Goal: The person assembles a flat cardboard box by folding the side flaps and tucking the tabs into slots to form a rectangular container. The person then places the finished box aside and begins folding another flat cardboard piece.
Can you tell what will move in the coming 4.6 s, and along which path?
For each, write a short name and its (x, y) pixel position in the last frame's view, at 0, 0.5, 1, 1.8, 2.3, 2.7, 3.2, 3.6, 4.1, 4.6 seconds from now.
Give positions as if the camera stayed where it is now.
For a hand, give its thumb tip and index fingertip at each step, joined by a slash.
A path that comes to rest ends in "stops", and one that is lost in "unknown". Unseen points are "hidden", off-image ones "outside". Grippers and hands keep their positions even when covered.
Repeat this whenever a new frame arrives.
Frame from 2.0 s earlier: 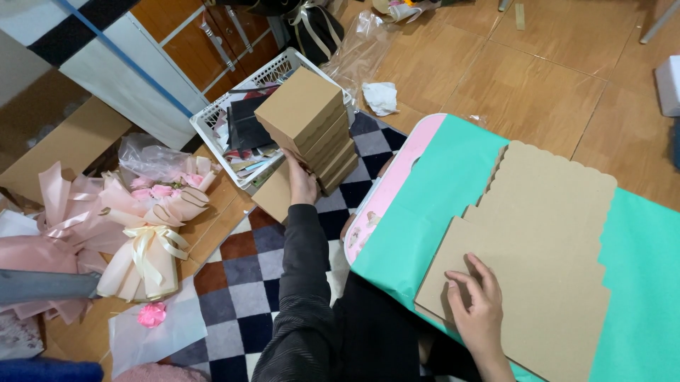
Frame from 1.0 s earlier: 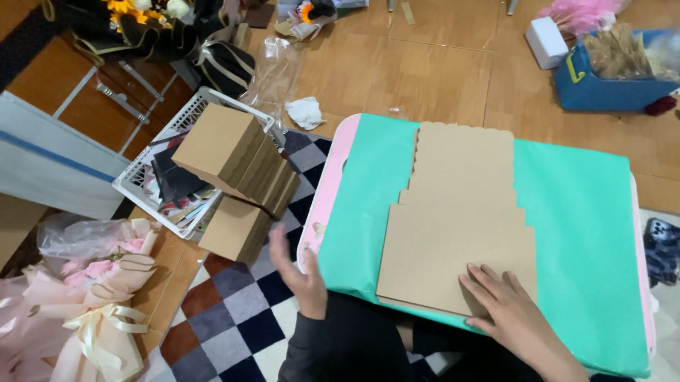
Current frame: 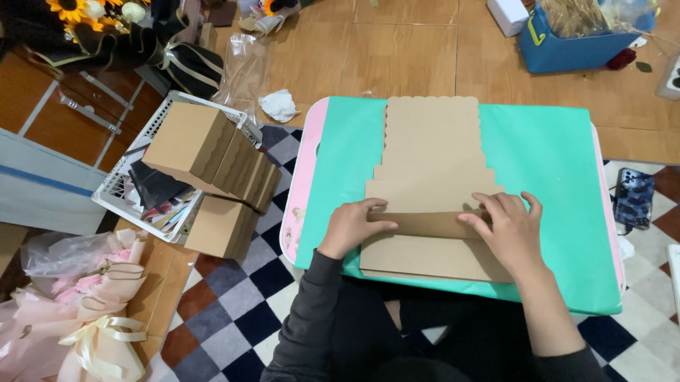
flat scalloped cardboard box blank: (433, 187) (429, 193) (433, 197) (438, 194) (437, 200) (442, 201) (440, 197) (433, 210) (441, 218) (437, 212)
left hand: (396, 227)/(385, 204) (440, 258)/(438, 227) (445, 295)/(440, 240) (438, 279)/(429, 223) (415, 321)/(428, 277) (369, 299)/(387, 256) (350, 245)/(348, 250) (340, 202)/(347, 213) (393, 233)/(365, 198) (417, 272)/(440, 257)
right hand: (461, 218)/(475, 197) (454, 216)/(467, 192) (450, 274)/(442, 245) (476, 258)/(471, 224) (480, 288)/(472, 261) (499, 287)/(485, 276) (540, 301)/(554, 221) (488, 244)/(493, 238) (493, 249)/(513, 257) (461, 255)/(470, 251)

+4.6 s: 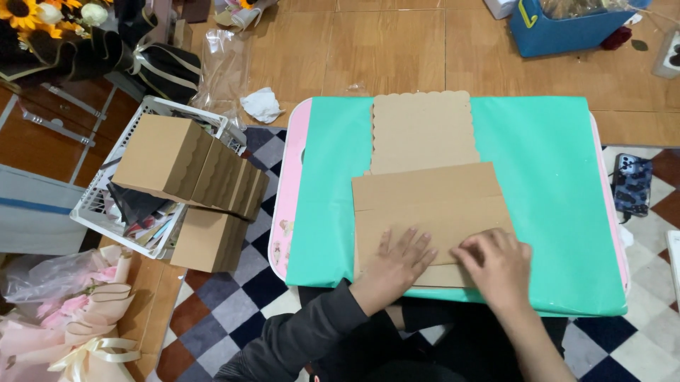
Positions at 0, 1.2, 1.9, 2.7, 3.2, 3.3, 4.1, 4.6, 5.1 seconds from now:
flat scalloped cardboard box blank: (430, 207) (430, 201) (420, 215) (422, 223) (429, 229) (430, 226) (427, 235) (427, 233) (418, 237)
left hand: (412, 271)/(435, 254) (452, 292)/(450, 245) (351, 264)/(321, 236) (342, 250)/(353, 243) (379, 198)/(371, 185) (384, 201)/(373, 182) (381, 208)/(381, 210) (417, 224)/(410, 207) (366, 226)/(368, 205)
right hand: (456, 251)/(466, 247) (479, 248)/(494, 259) (500, 247)/(516, 224) (513, 273)/(495, 261) (482, 209)/(491, 186) (475, 199)/(496, 173) (478, 211)/(461, 217) (432, 223)/(420, 204) (481, 231)/(461, 213)

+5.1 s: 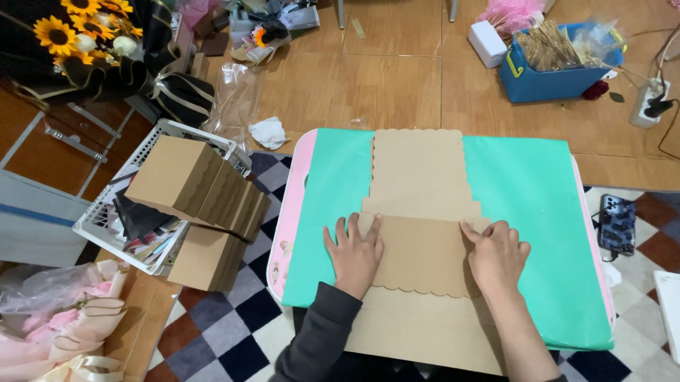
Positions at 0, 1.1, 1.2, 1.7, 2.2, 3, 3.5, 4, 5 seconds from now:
flat scalloped cardboard box blank: (423, 253) (426, 247) (426, 245) (418, 252) (411, 262) (421, 255) (420, 245) (422, 246) (420, 255)
left hand: (375, 238)/(378, 217) (391, 193)/(411, 178) (394, 182)/(406, 174) (415, 201)/(411, 182) (392, 186)/(399, 182) (398, 194)/(404, 190) (409, 185)/(403, 170) (400, 185)/(389, 173) (414, 187)/(413, 174)
right hand: (483, 248)/(464, 230) (455, 193)/(446, 188) (449, 172)/(440, 170) (433, 194)/(425, 174) (420, 188)/(412, 176) (427, 191)/(423, 192) (424, 185)/(417, 168) (456, 184)/(447, 169) (426, 186)/(417, 168)

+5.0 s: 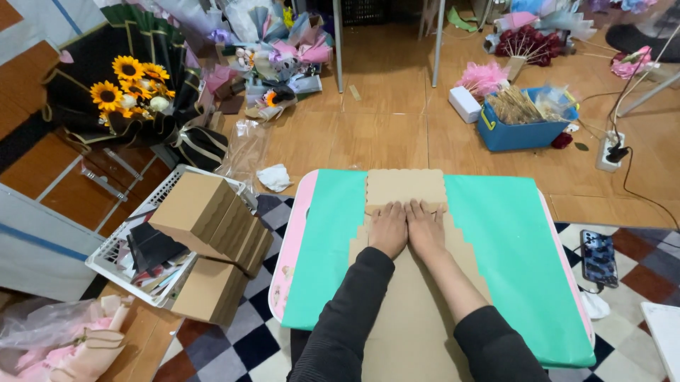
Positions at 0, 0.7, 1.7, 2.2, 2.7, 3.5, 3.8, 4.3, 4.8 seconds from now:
flat scalloped cardboard box blank: (414, 289) (419, 276) (421, 299) (402, 236) (404, 246) (403, 261) (400, 261) (397, 259) (400, 238)
left hand: (405, 220)/(404, 210) (398, 211)/(394, 204) (340, 224)/(342, 230) (313, 241)/(313, 242) (457, 332)/(453, 278) (470, 292)/(450, 280) (464, 291)/(451, 281) (466, 288)/(459, 281) (424, 324)/(426, 260)
right hand: (416, 219)/(406, 203) (455, 216)/(460, 202) outside/(547, 380) (470, 287)/(467, 251) (477, 308)/(466, 287) (474, 278)/(495, 265) (477, 292)/(494, 281) (479, 290)/(491, 284) (479, 279)/(496, 263)

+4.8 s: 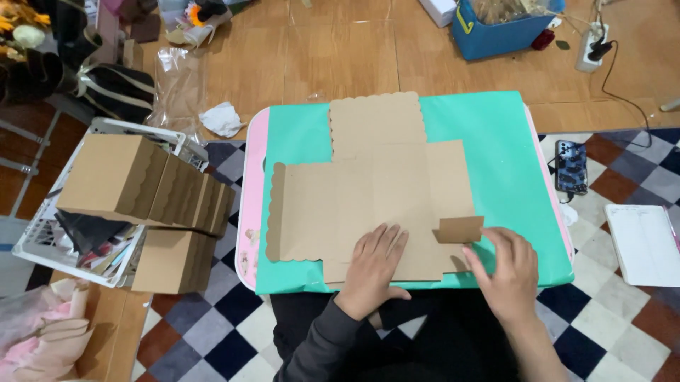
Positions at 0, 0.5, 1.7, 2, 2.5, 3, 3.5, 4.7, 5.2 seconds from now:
flat scalloped cardboard box blank: (374, 209) (371, 220) (369, 225) (371, 224) (375, 225) (370, 224) (361, 215) (394, 221) (392, 219)
left hand: (407, 298)/(405, 233) (406, 288)/(397, 256) (419, 286)/(418, 251) (434, 313)/(419, 252) (393, 302)/(394, 261) (364, 295)/(359, 271) (377, 280)/(370, 251) (364, 280)/(358, 251) (379, 291)/(360, 247)
right hand: (466, 250)/(485, 231) (430, 283)/(430, 254) (424, 250)/(442, 241) (422, 258)/(437, 246) (429, 259)/(444, 254) (379, 265)/(393, 259) (373, 253)/(381, 252) (401, 294)/(402, 263) (392, 274)/(392, 262)

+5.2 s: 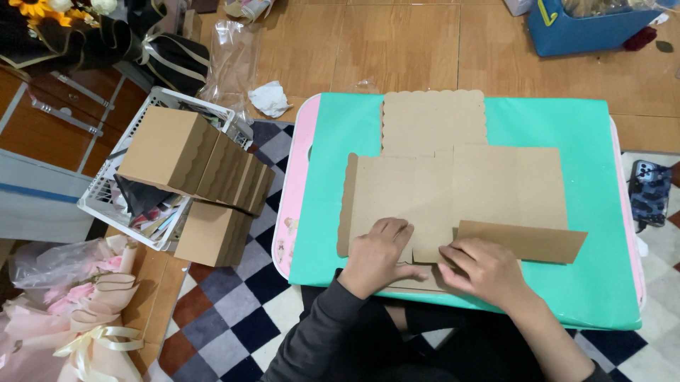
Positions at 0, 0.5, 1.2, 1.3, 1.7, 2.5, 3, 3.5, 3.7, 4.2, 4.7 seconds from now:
flat scalloped cardboard box blank: (452, 207) (451, 210) (450, 210) (449, 210) (451, 211) (464, 223) (467, 221) (488, 210) stops
left hand: (427, 278)/(411, 231) (430, 245)/(414, 232) (430, 247)/(419, 228) (430, 245)/(419, 227) (422, 243)/(418, 229) (389, 274)/(388, 254) (363, 262)/(361, 255) (399, 269)/(398, 249) (402, 255)/(392, 258) (396, 248)/(380, 229) (390, 250)/(379, 230)
right hand: (442, 263)/(444, 252) (441, 228)/(454, 225) (440, 252)/(461, 239) (438, 251)/(461, 239) (442, 252)/(464, 240) (403, 277)/(415, 254) (405, 275)/(410, 247) (435, 251)/(443, 250) (432, 246)/(439, 249) (418, 251)/(441, 246) (416, 253)/(431, 255)

